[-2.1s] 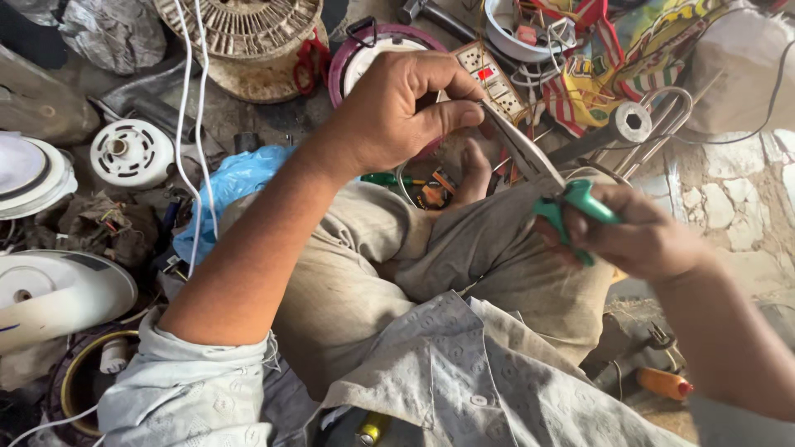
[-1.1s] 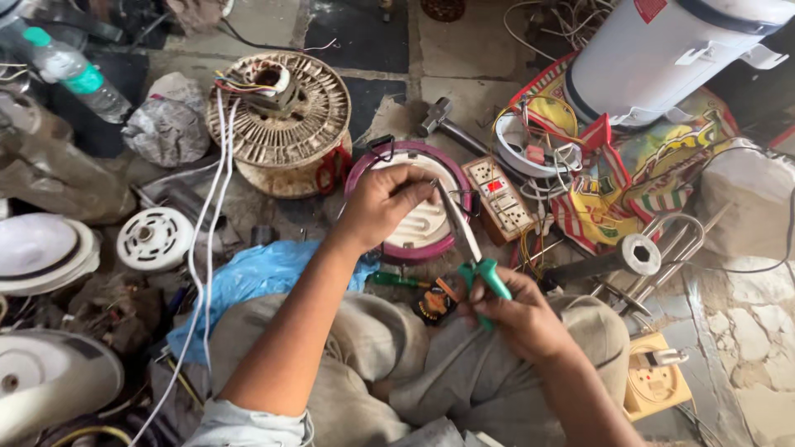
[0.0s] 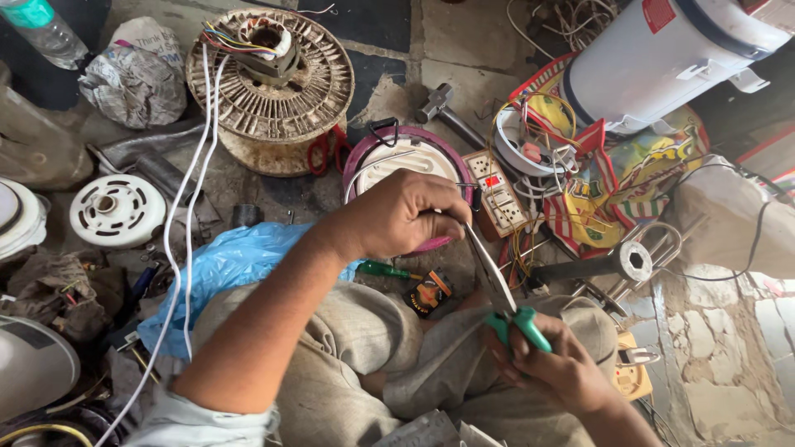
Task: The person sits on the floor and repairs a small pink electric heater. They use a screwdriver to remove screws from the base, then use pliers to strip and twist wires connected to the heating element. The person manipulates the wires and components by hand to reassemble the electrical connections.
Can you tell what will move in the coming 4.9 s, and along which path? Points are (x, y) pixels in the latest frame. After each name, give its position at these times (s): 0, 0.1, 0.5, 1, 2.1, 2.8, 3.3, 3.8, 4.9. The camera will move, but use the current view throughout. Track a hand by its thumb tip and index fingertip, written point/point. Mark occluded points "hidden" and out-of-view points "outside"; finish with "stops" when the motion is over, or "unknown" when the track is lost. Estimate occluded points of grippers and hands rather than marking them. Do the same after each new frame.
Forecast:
green-handled needle-nose pliers: (509, 313) (524, 329) (544, 319) (434, 385) (444, 390) stops
coiled metal heating element wire: (465, 199) (460, 201) (444, 209) (424, 220) (421, 233) (423, 233) (420, 237) (364, 201) (378, 199)
left hand: (462, 240)/(465, 225) (467, 256)/(470, 243) (485, 240)/(488, 228) (417, 163)/(440, 159) (418, 171)/(437, 165) (426, 181)/(440, 177) (434, 188)/(442, 181) (445, 195)/(449, 188) (452, 199)/(455, 191)
right hand: (522, 361)/(527, 357) (539, 376)/(544, 373) (570, 380)/(556, 370) (515, 346)/(503, 334) (482, 205)/(478, 206) (454, 192)/(462, 184) (454, 192)/(462, 185) (472, 187)/(463, 169) (474, 185)/(466, 165)

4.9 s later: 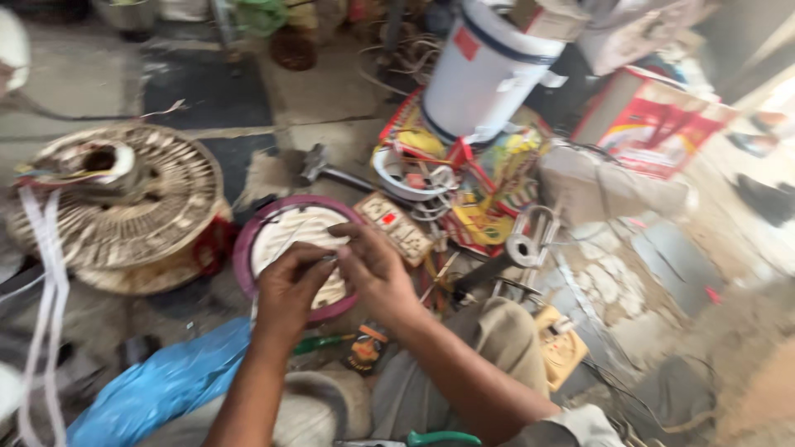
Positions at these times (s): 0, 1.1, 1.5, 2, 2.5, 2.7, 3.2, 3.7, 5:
coiled metal heating element wire: (256, 298) (242, 310) (238, 325) (234, 328) (234, 311) (235, 312) (233, 323) stops
left hand: (332, 266)/(333, 258) (329, 267)/(329, 258) (329, 270)/(330, 258) (324, 269)/(319, 256) (301, 260)/(303, 265) (294, 261)/(303, 276) (284, 257)/(304, 280) (278, 263)/(310, 272) (269, 256)/(305, 263)
right hand: (343, 250)/(331, 233) (338, 258)/(328, 234) (342, 247)/(327, 237) (345, 251)/(332, 238) (322, 278)/(324, 265) (320, 278)/(323, 267) (315, 281)/(320, 270) (307, 280)/(310, 269) (296, 285)/(295, 272)

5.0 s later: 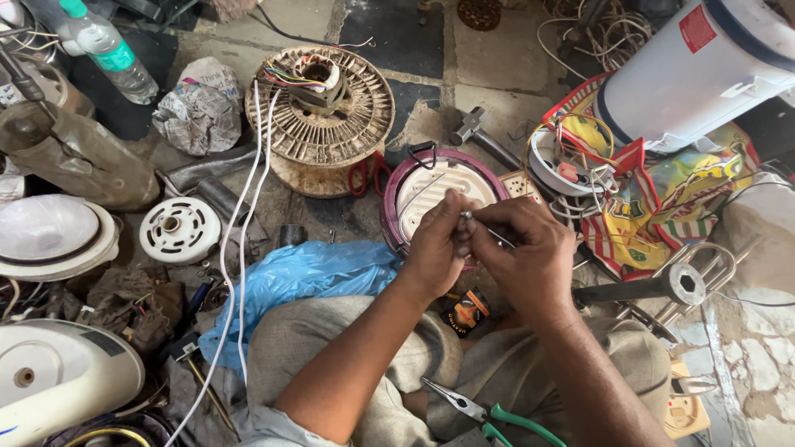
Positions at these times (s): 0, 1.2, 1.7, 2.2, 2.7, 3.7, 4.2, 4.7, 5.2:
green-handled needle-nose pliers: (484, 415) (484, 415) (484, 415) (484, 415) (484, 415) (484, 415) (484, 415) (476, 401) (541, 321)
coiled metal heating element wire: (404, 236) (472, 271) (471, 273) (468, 273) (471, 278) (476, 279) (480, 259) (424, 255) (423, 264)
left hand: (448, 191)/(474, 210) (471, 208)/(487, 225) (459, 198)/(466, 224) (457, 201)/(477, 216) (453, 199)/(476, 209) (450, 192)/(459, 234) (467, 201)/(478, 204) (422, 172)/(427, 177) (417, 176)/(436, 173)
right hand: (477, 225)/(481, 212) (496, 217)/(495, 198) (493, 221)/(490, 203) (489, 223)/(490, 199) (487, 220)/(494, 193) (487, 226)/(493, 200) (513, 233)/(521, 215) (493, 418)/(484, 399) (551, 371)/(547, 344)

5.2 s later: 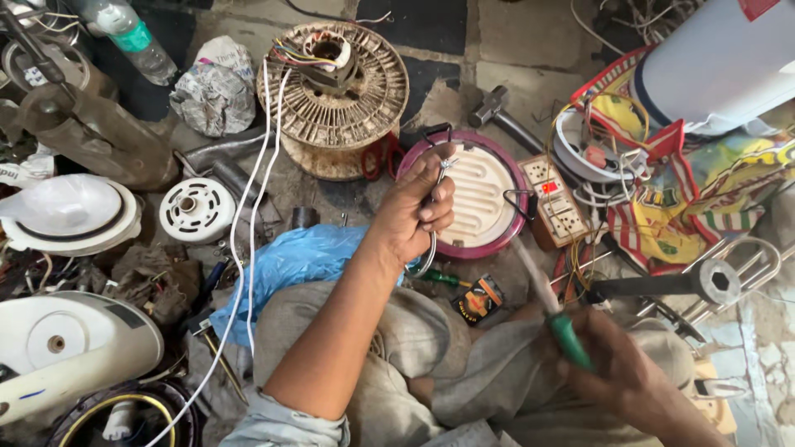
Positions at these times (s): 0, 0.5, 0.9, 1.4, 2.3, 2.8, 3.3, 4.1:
green-handled needle-nose pliers: (555, 317) (551, 204) (550, 202) (555, 204) (560, 213) (548, 216) (540, 222) (531, 230)
coiled metal heating element wire: (430, 255) (428, 251) (431, 247) (434, 242) (461, 175) (383, 251) (369, 251) (361, 238)
left hand: (425, 163)/(446, 159) (439, 167)/(454, 159) (444, 169)/(457, 163) (451, 171)/(464, 157) (460, 176)/(474, 165) (469, 181)/(468, 169) (468, 184)/(458, 182) (464, 181)/(459, 171)
right hand: (564, 369)/(561, 341) (576, 251)/(565, 216) (577, 247)/(564, 211) (587, 249)/(567, 211) (584, 257)/(571, 223) (574, 260)/(563, 232) (555, 262)/(555, 239) (532, 270)/(544, 244)

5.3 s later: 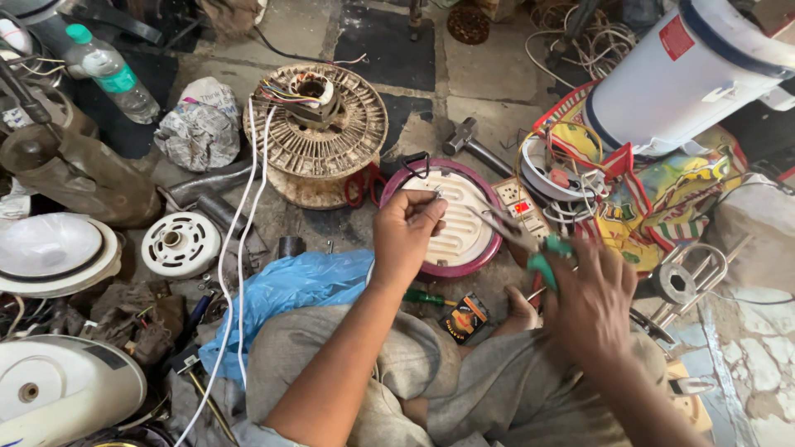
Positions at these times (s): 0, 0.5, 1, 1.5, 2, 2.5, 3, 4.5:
green-handled needle-nose pliers: (532, 245) (472, 368) (472, 368) (472, 368) (472, 368) (472, 368) (474, 370) (466, 367)
coiled metal heating element wire: (371, 271) (443, 255) (451, 264) (387, 241) (439, 284) (378, 265) (378, 261) (382, 254)
left hand: (442, 202)/(439, 201) (448, 208)/(454, 202) (449, 207)/(455, 211) (437, 197)/(437, 237) (447, 204)/(455, 226) (452, 206)/(446, 215) (459, 207)/(448, 209) (445, 210)/(454, 234)
right hand: (551, 291)/(548, 261) (499, 308)/(503, 276) (469, 224)/(472, 217) (461, 235)/(464, 223) (465, 230)/(466, 218) (462, 225)/(465, 213) (490, 414)/(488, 378) (465, 240)/(472, 227)

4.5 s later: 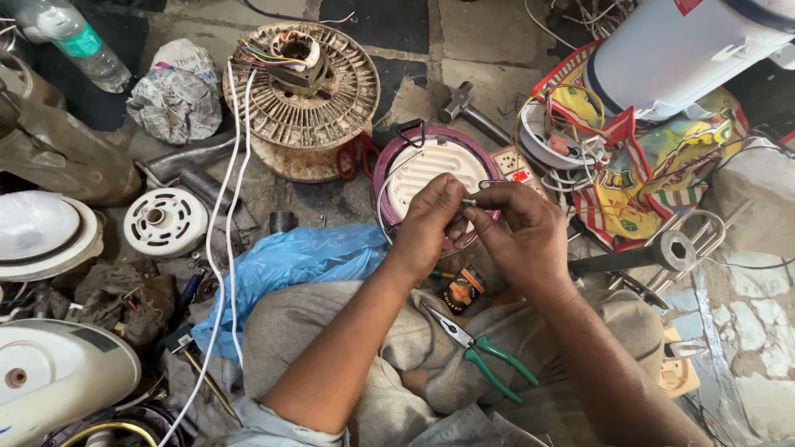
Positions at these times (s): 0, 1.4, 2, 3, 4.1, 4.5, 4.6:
coiled metal heating element wire: (385, 230) (410, 193) (483, 211) (488, 176) (463, 171) (439, 159) (456, 159)
left hand: (452, 181)/(460, 207) (458, 269)/(481, 242) (311, 203)/(311, 192) (397, 190)/(393, 184) (364, 131)/(371, 127) (306, 106)/(312, 101) (315, 113)/(318, 109)
right hand: (472, 213)/(480, 199) (478, 256)/(480, 226) (600, 220)/(608, 198) (576, 182)/(579, 188) (553, 194)/(554, 189) (558, 202)/(562, 193) (564, 201)/(570, 194)

